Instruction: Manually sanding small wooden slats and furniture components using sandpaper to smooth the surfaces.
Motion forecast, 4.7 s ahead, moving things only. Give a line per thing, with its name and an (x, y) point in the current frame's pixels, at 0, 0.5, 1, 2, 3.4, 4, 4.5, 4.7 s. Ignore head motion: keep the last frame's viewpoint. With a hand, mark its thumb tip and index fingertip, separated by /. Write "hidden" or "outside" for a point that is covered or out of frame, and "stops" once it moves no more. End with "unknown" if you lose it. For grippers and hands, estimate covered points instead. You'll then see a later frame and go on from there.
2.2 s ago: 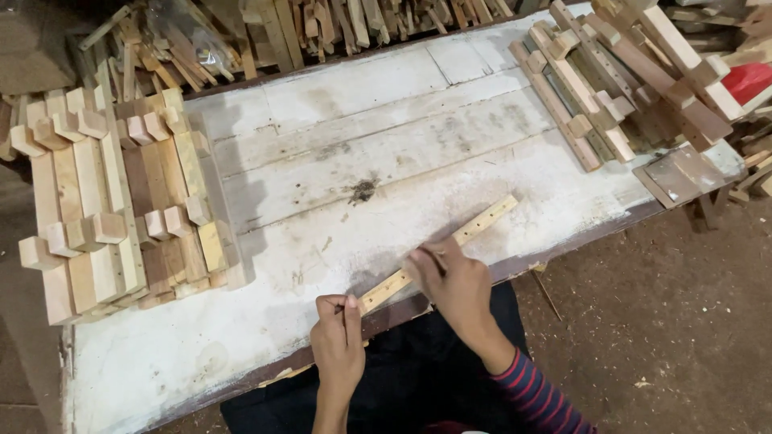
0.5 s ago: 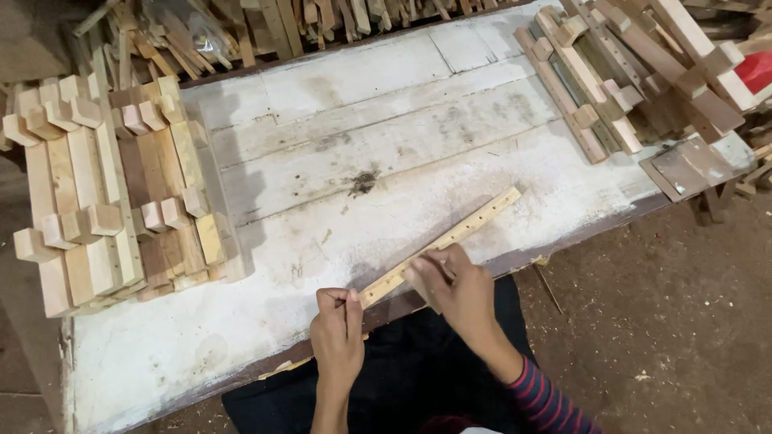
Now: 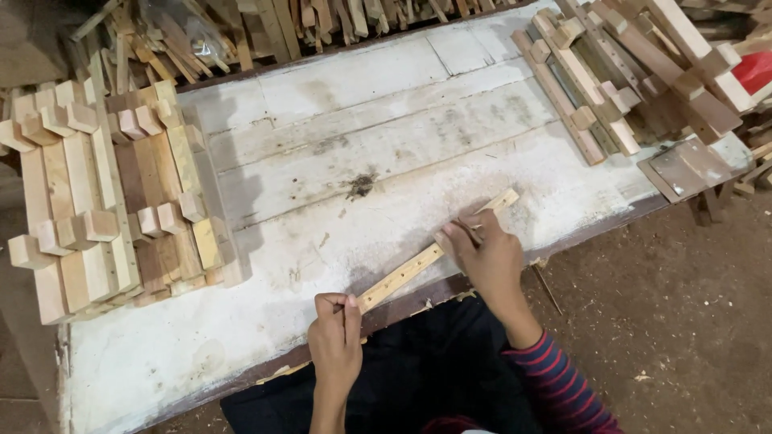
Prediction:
small folded sandpaper piece: (443, 242) (494, 207) (487, 216) (408, 273) (379, 305) (448, 253) (452, 246) (402, 279)
right hand: (449, 229)/(466, 225) (501, 191)/(510, 194) (493, 201)/(500, 204) (412, 262)/(421, 257) (381, 290)/(392, 280) (458, 240)/(465, 240) (460, 232)/(473, 235) (407, 266)/(421, 262)

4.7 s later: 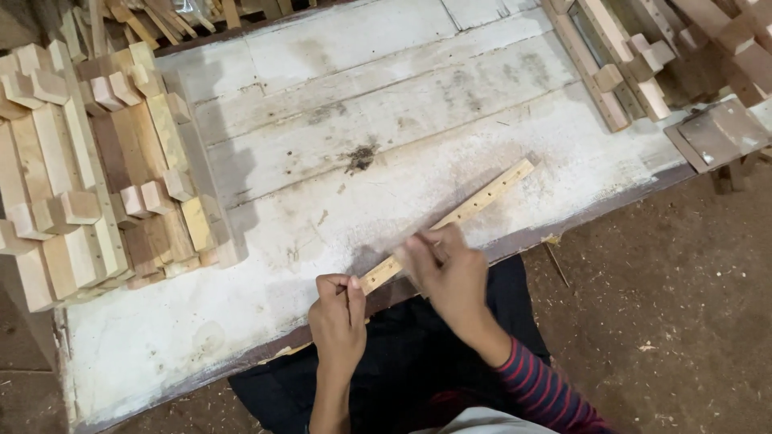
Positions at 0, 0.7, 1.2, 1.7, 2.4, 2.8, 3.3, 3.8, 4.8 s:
small folded sandpaper piece: (404, 258) (447, 226) (473, 204) (518, 170) (495, 187) (410, 249) (376, 274) (376, 278) (477, 202)
right hand: (410, 245)/(425, 240) (454, 212)/(463, 216) (482, 188)/(488, 192) (528, 150)/(539, 160) (502, 167)/(511, 166) (415, 237)/(431, 233) (379, 261)/(395, 253) (378, 265)/(396, 255) (483, 186)/(494, 184)

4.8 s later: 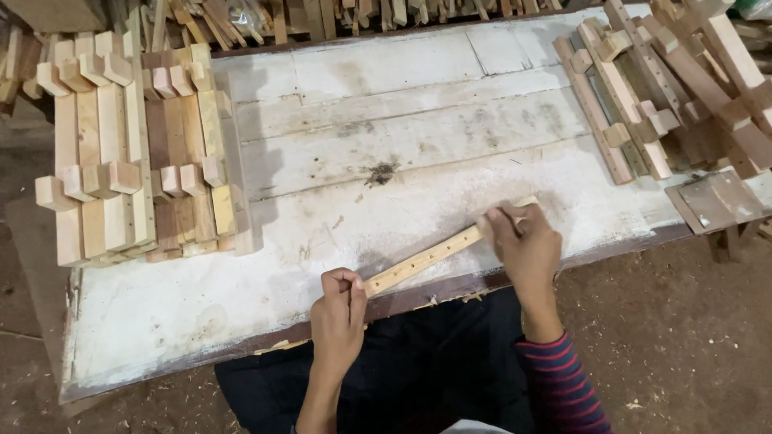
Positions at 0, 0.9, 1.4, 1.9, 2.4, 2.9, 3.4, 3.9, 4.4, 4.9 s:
small folded sandpaper piece: (485, 228) (540, 222) (504, 211) (498, 221) (525, 205) (517, 212) (471, 233) (425, 260) (384, 292) (392, 288)
left hand: (358, 283)/(356, 282) (384, 296)/(375, 272) (385, 294)/(369, 286) (383, 297)/(370, 291) (384, 296)/(370, 292) (384, 295)/(370, 291) (384, 295)/(370, 291) (384, 295)/(371, 291) (377, 297)/(369, 291) (384, 295)/(370, 292)
right hand: (493, 213)/(503, 214) (543, 205)/(546, 236) (511, 198)/(524, 198) (511, 207)/(520, 209) (538, 190)/(547, 201) (529, 197)/(544, 207) (479, 220)/(485, 224) (431, 250)/(445, 246) (389, 280)/(403, 275) (395, 274)/(407, 266)

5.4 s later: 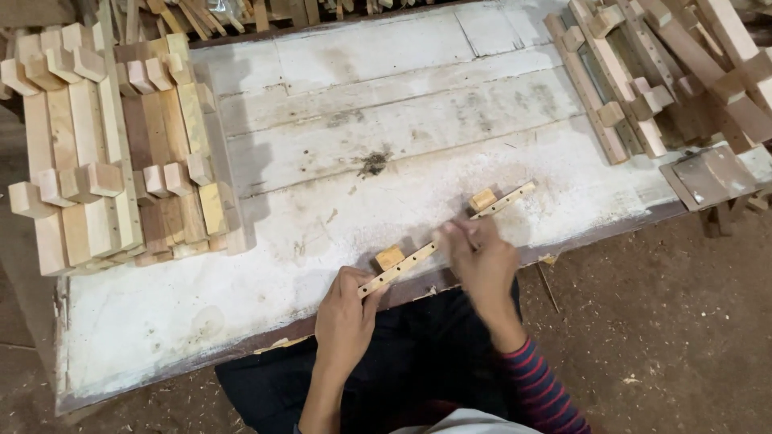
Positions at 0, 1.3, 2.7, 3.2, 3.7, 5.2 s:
small folded sandpaper piece: (440, 240) (425, 252) (410, 262) (490, 207) (517, 192) (471, 214)
right hand: (449, 227)/(459, 230) (430, 241)/(448, 239) (415, 249)/(425, 243) (500, 195)/(509, 197) (529, 174)/(540, 187) (478, 198)/(493, 206)

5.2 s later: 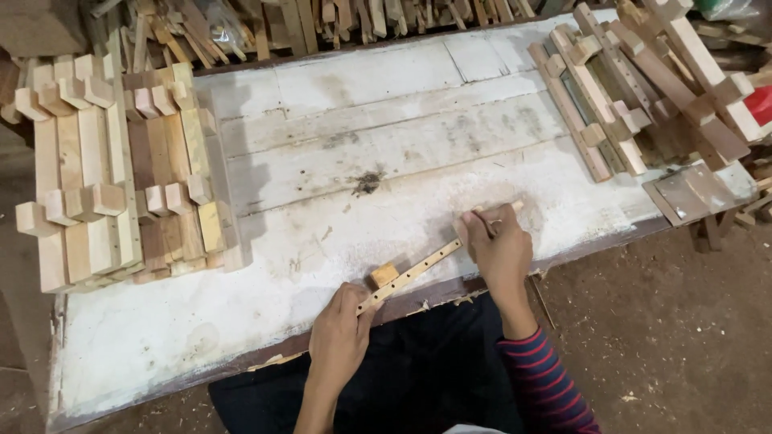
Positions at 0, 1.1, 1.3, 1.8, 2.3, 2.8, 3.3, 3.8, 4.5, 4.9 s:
drilled wooden slat with two blocks: (438, 256) (437, 255) (440, 257) (437, 255) (438, 254) (439, 255) (436, 259) (501, 230) (475, 231) (452, 251)
small folded sandpaper piece: (462, 230) (460, 234) (470, 223) (443, 256) (381, 296) (373, 275) (431, 235) (515, 279) hidden hidden
left hand: (375, 305)/(365, 303) (374, 304)/(364, 302) (375, 306)/(366, 302) (372, 305)/(363, 302) (372, 304)/(366, 302) (373, 303)/(361, 306) (371, 305)/(363, 300) (409, 297)/(396, 299) (382, 283)/(416, 263) (383, 306)/(398, 277)
right hand: (468, 215)/(483, 222) (466, 218)/(482, 226) (477, 205)/(490, 218) (451, 244)/(460, 247) (386, 282)/(415, 280) (376, 259)/(398, 255) (434, 216)/(445, 214) (499, 252)/(482, 254) (489, 217)/(489, 209) (464, 262)/(469, 241)

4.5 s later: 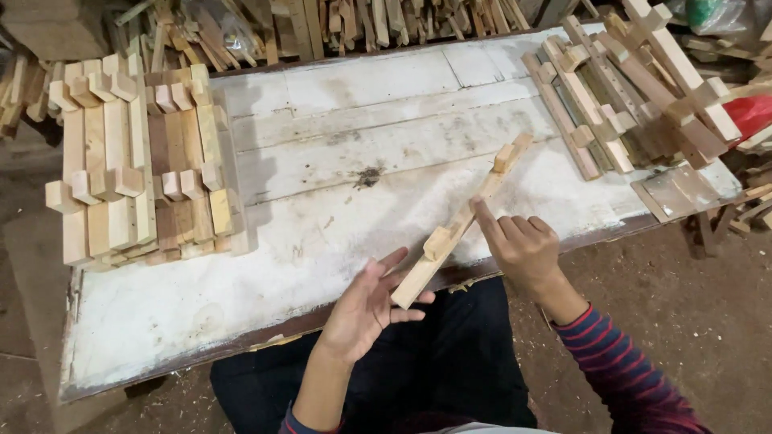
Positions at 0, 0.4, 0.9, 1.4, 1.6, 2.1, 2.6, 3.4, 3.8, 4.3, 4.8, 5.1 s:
drilled wooden slat with two blocks: (464, 218) (445, 240) (438, 231) (435, 230) (436, 231) (435, 231) (434, 229) (433, 227) (431, 227) (429, 227) (433, 232) (442, 226)
small folded sandpaper piece: hidden hidden (470, 210) (491, 192) (484, 199) (478, 203) (481, 198) (487, 190) (468, 204) (456, 207) (499, 196) (510, 193)
left hand: (376, 263)/(410, 249) (378, 289)/(393, 265) (376, 272)/(385, 282) (372, 269)/(381, 280) (372, 269)/(377, 283) (371, 268)/(379, 278) (372, 268)/(375, 284) (371, 265)/(378, 277) (362, 255)/(371, 262) (358, 252)/(361, 270) (366, 252)/(361, 276) (371, 257)/(371, 258)
right hand: (479, 207)/(478, 199) (456, 252)/(461, 231) (471, 200)/(485, 197) (496, 176)/(508, 184) (489, 186)/(494, 190) (489, 183)/(497, 188) (487, 184)/(493, 191) (494, 177)/(506, 185) (474, 191)/(484, 196) (460, 196)/(473, 198) (513, 181)/(519, 188) (516, 177)/(529, 184)

